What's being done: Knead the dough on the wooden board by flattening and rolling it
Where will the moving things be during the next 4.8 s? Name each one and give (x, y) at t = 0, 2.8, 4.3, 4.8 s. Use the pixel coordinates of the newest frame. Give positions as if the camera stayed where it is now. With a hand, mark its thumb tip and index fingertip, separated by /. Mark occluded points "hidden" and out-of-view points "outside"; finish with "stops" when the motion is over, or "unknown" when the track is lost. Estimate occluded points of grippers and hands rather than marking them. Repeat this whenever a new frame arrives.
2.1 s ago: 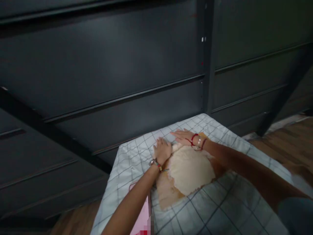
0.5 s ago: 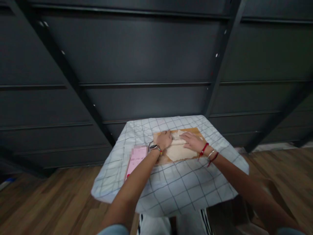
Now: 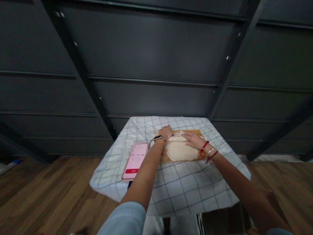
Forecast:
right hand: (185, 143)/(181, 137) (180, 136)/(182, 139) unknown

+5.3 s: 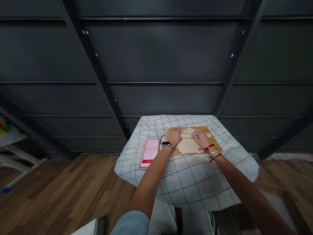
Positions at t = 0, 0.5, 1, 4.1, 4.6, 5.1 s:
left hand: (179, 133)/(179, 131) (179, 137)/(180, 136) (182, 140)/(181, 136) (178, 142)/(181, 140) stops

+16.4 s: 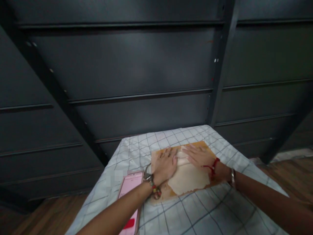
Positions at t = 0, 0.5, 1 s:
wooden rolling pin: (182, 161) (181, 154) (182, 158)
left hand: (175, 153)/(176, 148) (172, 146)/(170, 140) (175, 155)/(171, 148)

